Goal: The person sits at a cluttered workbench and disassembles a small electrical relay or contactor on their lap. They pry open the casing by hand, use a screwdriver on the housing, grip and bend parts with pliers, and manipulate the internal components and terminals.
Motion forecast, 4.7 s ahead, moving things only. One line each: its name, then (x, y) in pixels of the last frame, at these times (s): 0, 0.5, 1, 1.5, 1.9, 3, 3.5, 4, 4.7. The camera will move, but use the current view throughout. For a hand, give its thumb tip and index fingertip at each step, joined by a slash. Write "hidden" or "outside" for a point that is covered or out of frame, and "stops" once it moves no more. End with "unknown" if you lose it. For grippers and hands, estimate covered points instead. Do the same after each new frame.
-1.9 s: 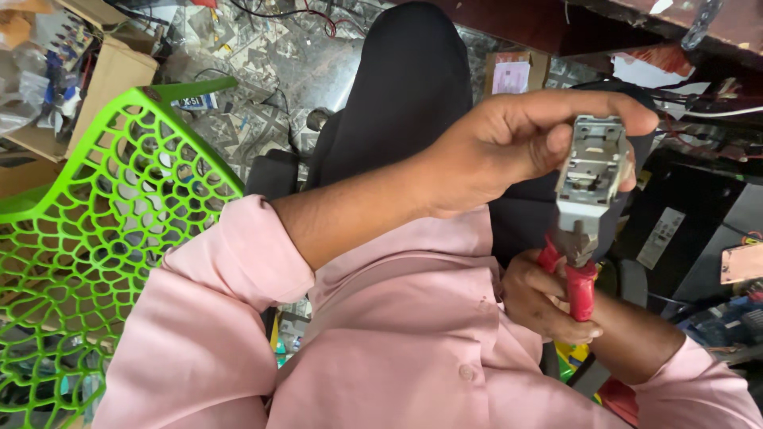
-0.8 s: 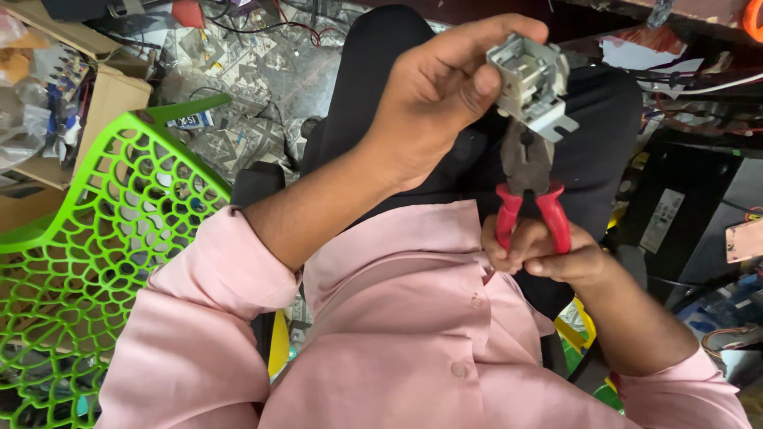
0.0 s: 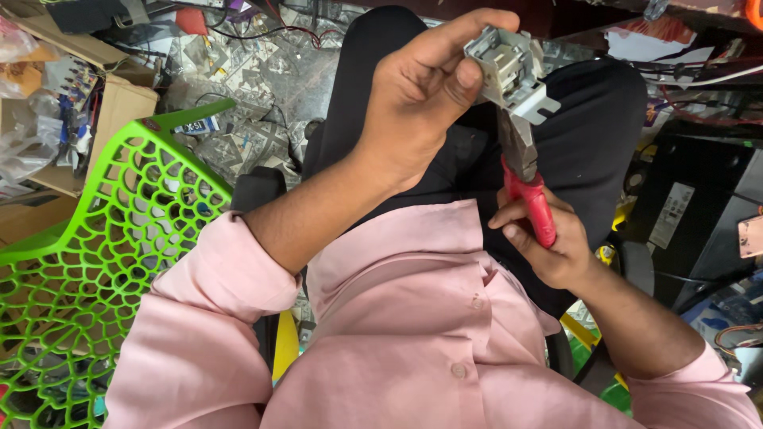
small metal and plastic relay: (510, 72) (507, 78) (516, 109) (516, 80) (504, 72) (469, 37) (477, 37) (489, 46) (510, 123)
red-handled pliers: (522, 174) (519, 180) (540, 225) (527, 191) (517, 169) (510, 148) outside hidden hidden
left hand: (474, 74)/(501, 33) (472, 75)/(506, 42) (478, 97)/(535, 71) (482, 78)/(514, 38) (469, 75)/(497, 31) (439, 37)/outside (448, 13)/outside (469, 51)/(471, 45) (484, 79)/(499, 99)
right hand: (504, 227)/(498, 223) (530, 266)/(516, 264) (586, 269)/(594, 282) (553, 261)/(539, 262) (507, 210)/(505, 203) (501, 202)/(494, 187) outside unknown

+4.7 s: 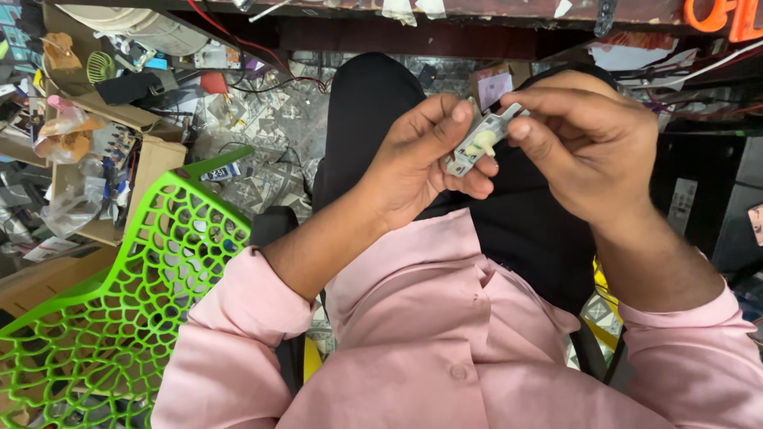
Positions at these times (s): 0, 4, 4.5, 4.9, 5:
small metal and plastic relay: (483, 139) (450, 68) (464, 69) (463, 76) (461, 75)
left hand: (455, 106)/(472, 121) (467, 33)/(480, 18) (443, 39)/(490, 39) (440, 37)/(485, 40) (437, 38)/(483, 39)

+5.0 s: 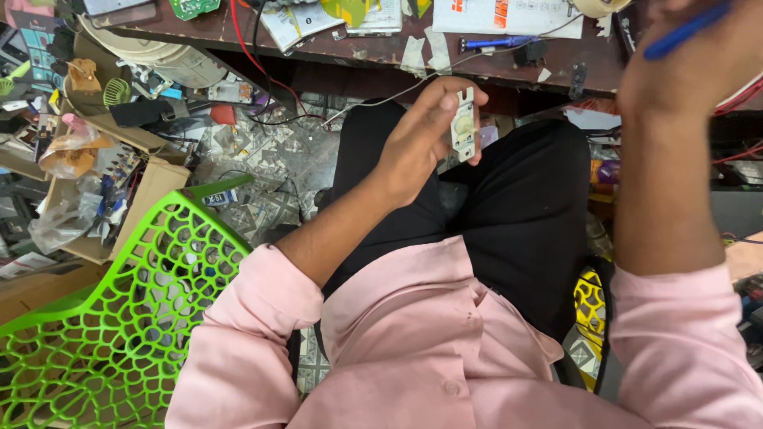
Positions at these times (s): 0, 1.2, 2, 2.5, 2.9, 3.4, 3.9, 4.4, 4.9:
small metal and plastic relay: (464, 125) (484, 179) (476, 183) (454, 176) (462, 174) (495, 151) (497, 158) stops
blue-handled cutting pliers: (680, 32) (520, 172) (510, 167) (523, 185) (516, 176) (538, 174) (527, 178) (519, 175) (524, 172)
left hand: (447, 96)/(482, 99) (472, 196)/(464, 181) (463, 193)/(456, 178) (444, 126)/(454, 153) (456, 130)/(464, 151) (485, 167)/(491, 128) (485, 173)/(498, 132) (480, 171)/(499, 132) (489, 171)/(497, 129)
right hand: outside (496, 196)/(503, 142) (494, 185)/(496, 138) (494, 182)/(517, 142) (497, 196)/(506, 156) (507, 201)/(545, 173) (497, 209)/(525, 184) (492, 207)/(518, 183) (494, 204)/(525, 177)

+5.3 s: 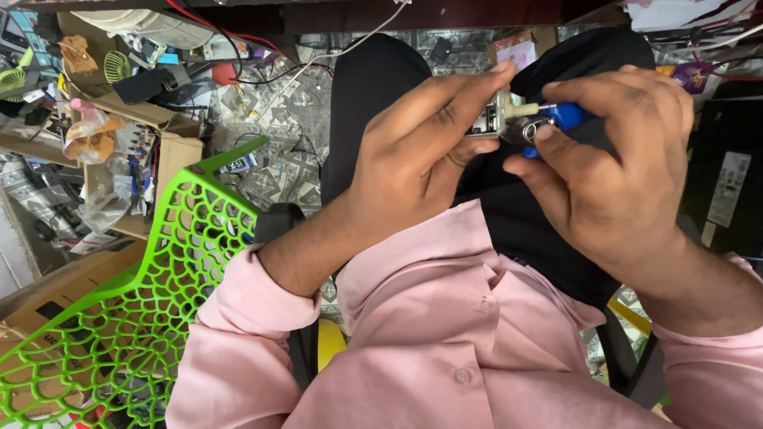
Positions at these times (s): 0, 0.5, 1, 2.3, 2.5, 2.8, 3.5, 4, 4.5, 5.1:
small metal and plastic relay: (497, 116) (498, 113) (497, 118) (497, 128) (494, 129) (494, 148) (502, 168) (497, 167) stops
blue-handled cutting pliers: (546, 125) (543, 126) (542, 134) (543, 144) (540, 146) (635, 129) (566, 152) (565, 146) (555, 146) (559, 151)
left hand: (502, 138)/(501, 72) (502, 143)/(497, 67) (501, 143)/(499, 75) (499, 144)/(502, 82) (488, 140)/(506, 85) (470, 134)/(499, 106) (495, 166)/(475, 156) (482, 156)/(468, 168) (487, 171)/(439, 182) (474, 152)/(439, 177)
right hand: (508, 169)/(546, 136) (500, 168)/(541, 135) (493, 173)/(537, 138) (498, 162)/(548, 150) (498, 174)/(546, 155) (565, 168)/(627, 130) (566, 148)/(582, 170) (565, 151)/(594, 169) (548, 152)/(571, 169) (556, 153)/(572, 166)

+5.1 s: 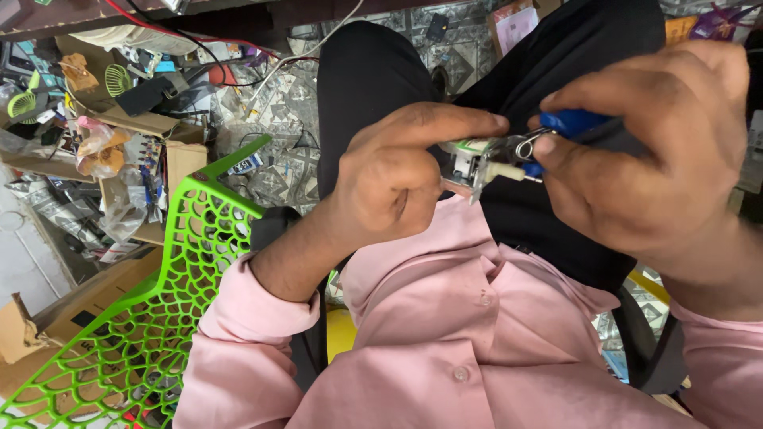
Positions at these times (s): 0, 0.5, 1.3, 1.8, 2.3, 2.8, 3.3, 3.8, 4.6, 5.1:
small metal and plastic relay: (473, 167) (476, 175) (475, 172) (477, 182) (476, 184) (477, 177) (474, 151) (489, 132) (499, 124) (494, 125)
blue-handled cutting pliers: (545, 139) (546, 150) (548, 146) (544, 157) (546, 160) (549, 160) (580, 129) (550, 143) (576, 125) (575, 125)
left hand: (452, 149)/(416, 180) (468, 175)/(433, 184) (459, 164)/(413, 184) (468, 199)/(412, 195) (454, 166)/(394, 195) (458, 167)/(401, 191) (470, 158)/(436, 145) (464, 141)/(479, 96) (470, 138)/(474, 99) (467, 134)/(476, 100)
right hand: (543, 142)/(559, 156) (542, 147)/(566, 170) (543, 145)/(561, 157) (536, 157)/(554, 166) (540, 161)/(552, 162) (547, 157)/(557, 172) (561, 103)/(595, 81) (487, 147)/(530, 97) (524, 144)/(559, 88) (528, 148)/(556, 92)

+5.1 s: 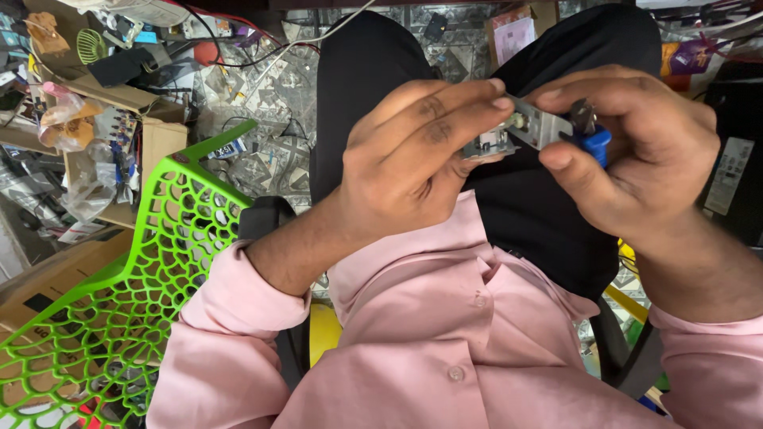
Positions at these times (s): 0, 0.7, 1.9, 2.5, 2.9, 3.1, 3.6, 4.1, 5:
small metal and plastic relay: (510, 129) (519, 117) (496, 147) (484, 142) (484, 132) (480, 137) (479, 140) (497, 134) (493, 147)
blue-handled cutting pliers: (589, 136) (608, 110) (539, 214) (514, 212) (512, 205) (510, 209) (513, 216) (542, 209) (542, 219)
left hand: (482, 135)/(500, 101) (500, 143)/(503, 96) (487, 171)/(494, 102) (477, 166)/(472, 126) (480, 160)/(471, 126) (481, 166)/(460, 134) (485, 175)/(482, 81) (488, 148)/(514, 119) (495, 170)/(503, 146)
right hand: (542, 154)/(571, 101) (568, 113)/(580, 85) (496, 200)/(520, 175) (508, 163)/(506, 157) (509, 149)/(506, 144) (503, 154)/(502, 150) (500, 159)/(500, 163) (518, 155)/(527, 161) (519, 157)/(522, 169)

